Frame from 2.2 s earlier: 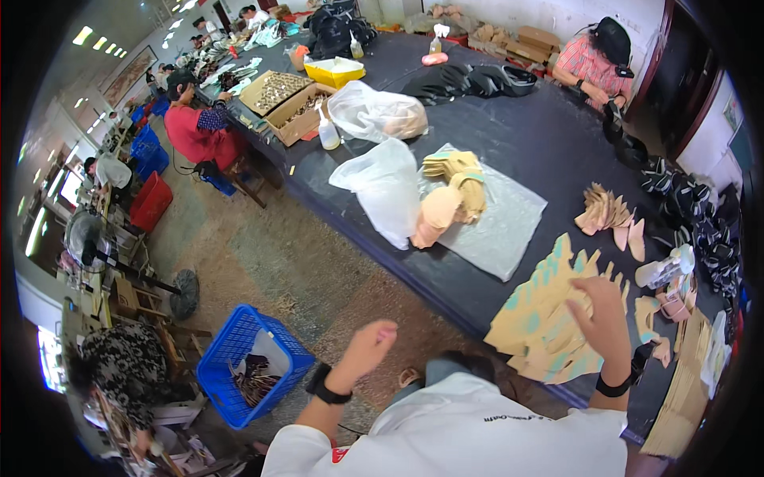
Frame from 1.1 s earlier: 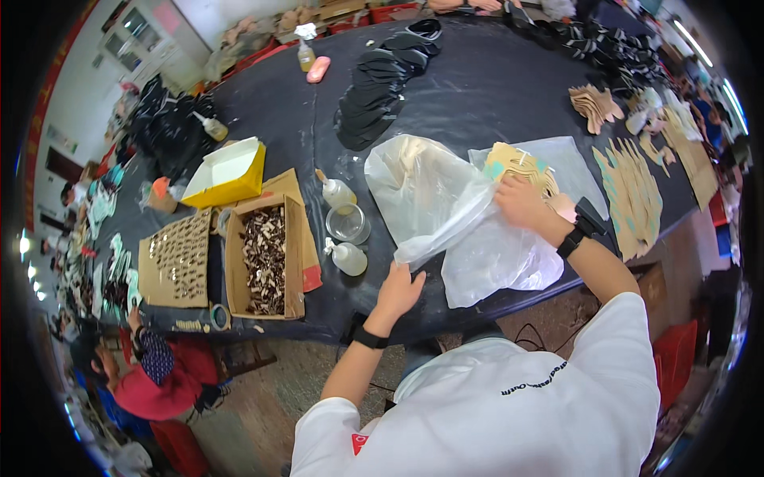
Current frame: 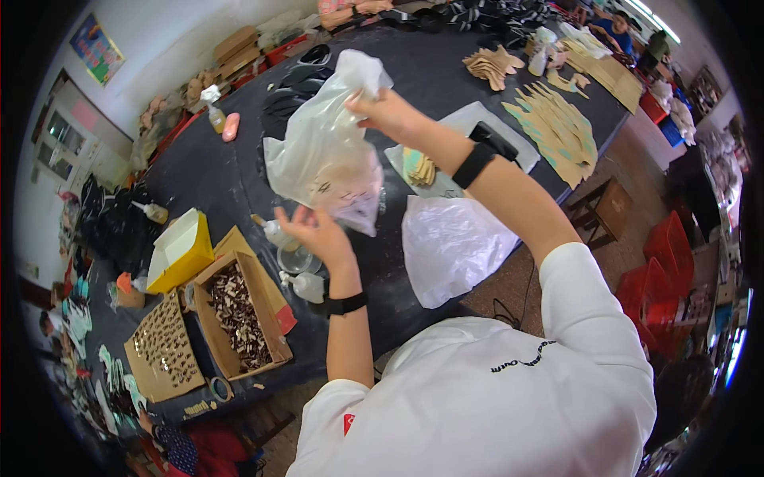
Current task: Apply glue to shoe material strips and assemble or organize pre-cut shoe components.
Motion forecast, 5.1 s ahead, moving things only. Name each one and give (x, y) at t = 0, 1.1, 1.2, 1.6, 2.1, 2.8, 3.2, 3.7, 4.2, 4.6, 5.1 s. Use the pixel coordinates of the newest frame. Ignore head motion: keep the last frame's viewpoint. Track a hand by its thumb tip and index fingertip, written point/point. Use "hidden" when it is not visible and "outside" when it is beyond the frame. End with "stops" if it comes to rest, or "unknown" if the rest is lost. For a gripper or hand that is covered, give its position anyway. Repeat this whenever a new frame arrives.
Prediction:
translucent plastic bag filled with pieces: (331, 149) (337, 171) stops
empty translucent plastic bag with handwriting: (454, 248) (484, 262) (513, 232) (547, 208) (544, 238) (556, 267) (552, 260) (475, 218) (452, 250) (473, 264) (473, 235)
left hand: (324, 203)/(280, 205) (437, 254)/(441, 247) (453, 268)/(453, 262) (506, 233)/(499, 208) (488, 252)/(491, 238) (481, 217)/(485, 224) (464, 227)/(452, 217) (437, 237)/(433, 222) (376, 225)/(377, 223) (395, 247)/(404, 257) (409, 317)/(401, 308)
right hand: (342, 105)/(342, 101) (485, 213)/(482, 202) (514, 185)/(515, 181) (552, 278)/(547, 261) (620, 233)/(617, 228) (632, 243)/(626, 249) (591, 191)/(582, 198) (516, 153)/(518, 147) (489, 264)/(483, 241) (455, 211)/(446, 201) (447, 140)/(445, 157)

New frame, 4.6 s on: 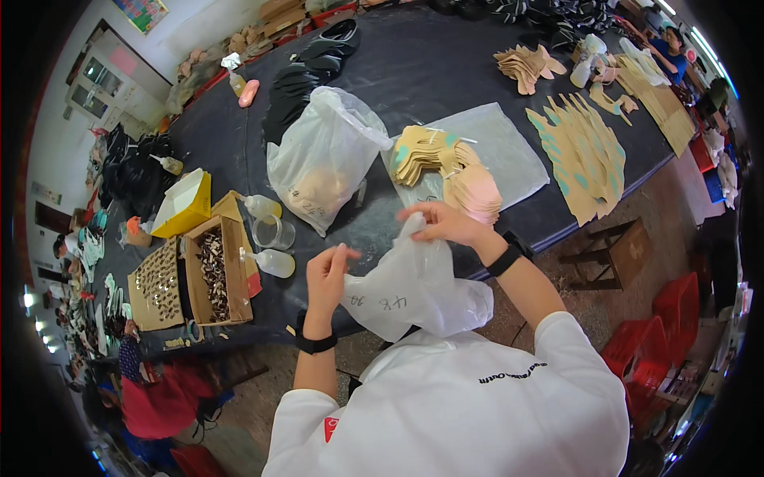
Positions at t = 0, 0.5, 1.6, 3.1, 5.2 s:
empty translucent plastic bag with handwriting: (415, 286) (410, 261) (374, 278) (391, 281) (382, 274)
left hand: (341, 249)/(351, 259) (332, 318)/(333, 306) (295, 274)/(301, 274) (309, 260)/(315, 264) (344, 267)/(338, 250)
right hand: (419, 225)/(417, 210) (412, 150)/(408, 168) (424, 237)/(454, 210) (423, 250)/(421, 243) (425, 261)/(431, 253)

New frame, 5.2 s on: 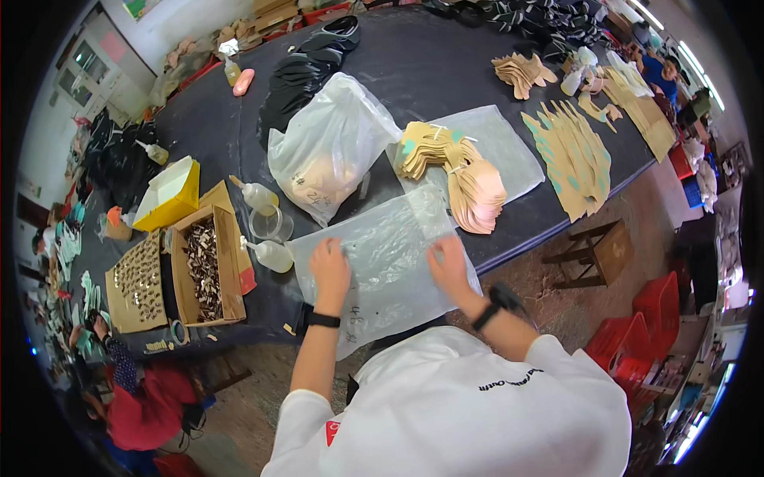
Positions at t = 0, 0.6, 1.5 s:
empty translucent plastic bag with handwriting: (384, 268) (420, 259) (386, 266)
left hand: (343, 262)/(337, 244) (356, 223)/(353, 207) (358, 265)/(344, 241)
right hand: (428, 254)/(434, 246) (469, 295)/(487, 277) (411, 213)/(410, 200)

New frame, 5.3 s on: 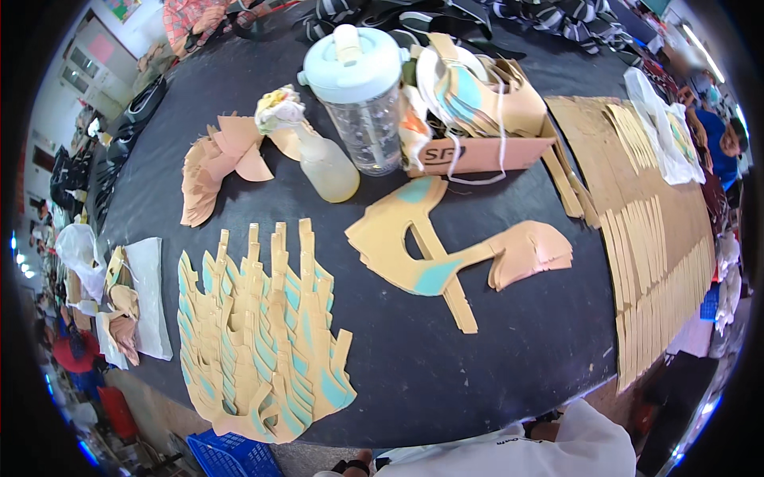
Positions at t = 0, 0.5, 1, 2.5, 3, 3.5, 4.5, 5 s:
U-shaped tan shoe upper piece: (325, 358) (325, 358) (322, 334) (468, 455) (468, 455) (468, 455) (468, 455) (455, 431)

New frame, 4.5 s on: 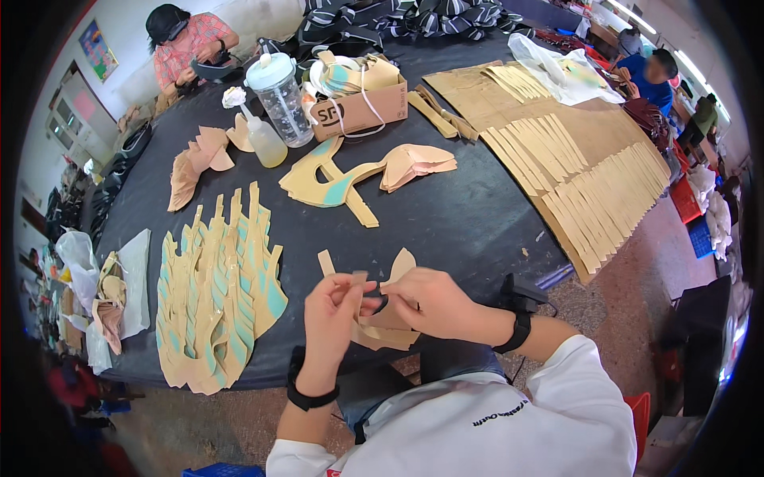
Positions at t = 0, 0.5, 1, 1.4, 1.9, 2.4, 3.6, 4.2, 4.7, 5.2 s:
U-shaped tan shoe upper piece: (384, 332) (381, 328) (374, 330) (364, 337) (375, 330) (375, 330) (375, 330) (375, 330) (368, 320) (348, 359)
narrow tan strip: (362, 286) (376, 290) (366, 291) (328, 290) (328, 278) (328, 278) (328, 278) (328, 278) (328, 278) (325, 301)
bunch of pinkish-tan heel pieces: (214, 148) (214, 148) (214, 148) (203, 151) (183, 168) (225, 160) (480, 209) (469, 194) (489, 183) (489, 183)
pinkish-tan heel piece: hidden hidden hidden hidden hidden hidden hidden hidden (535, 170) (452, 235)
left hand: (361, 283)/(366, 279) (381, 291)/(376, 298) (367, 281)/(348, 291) (195, 148)/(194, 147) (203, 151)/(200, 156) (219, 157)/(217, 152) (478, 194)/(472, 163) (449, 187)/(446, 150) (391, 350)/(391, 325) (305, 372)/(312, 364)
right hand: (396, 305)/(386, 297) (414, 308)/(397, 293) (403, 309)/(400, 300) (406, 318)/(392, 303) (395, 338)/(390, 324) (407, 317)/(398, 304) (417, 331)/(422, 321) (488, 190)/(492, 191) (521, 193)/(530, 180) (455, 264)/(440, 250)

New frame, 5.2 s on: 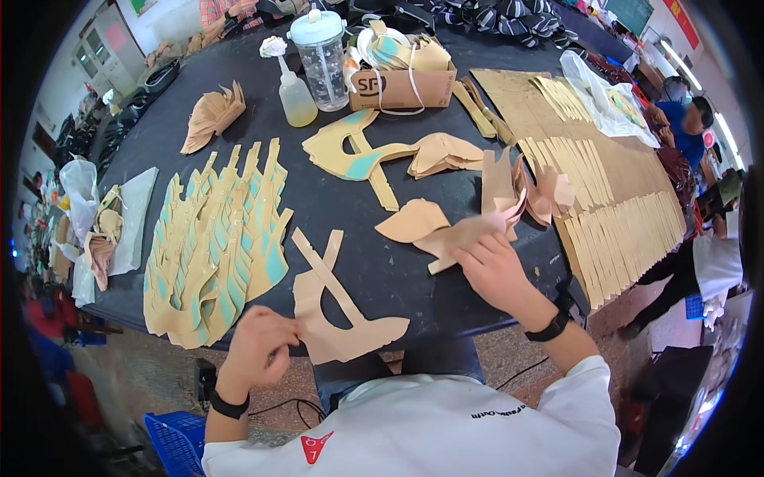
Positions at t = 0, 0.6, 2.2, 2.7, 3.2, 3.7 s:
U-shaped tan shoe upper piece: (338, 340) (342, 337) (340, 342) (339, 342) (320, 321) (321, 302)
narrow tan strip: (327, 277) (338, 289) (348, 299) (351, 303) (349, 270) (338, 276)
pinkish-tan heel piece: (468, 235) (610, 158) (426, 249) (426, 247) (434, 248) (439, 246)
curled pinkish-tan heel piece: (412, 222) (412, 222) (412, 222) (412, 222) (425, 206) (510, 217)
left hand: (290, 345)/(299, 338) (354, 247)/(350, 246) (375, 274)/(368, 279) (377, 273)/(367, 278) (379, 349)/(397, 322) (331, 334)/(354, 318)
right hand: (466, 265)/(455, 247) (594, 180)/(601, 165) (421, 297)/(402, 271) (410, 291)/(397, 270) (433, 194)/(424, 182) (433, 287)/(425, 269)

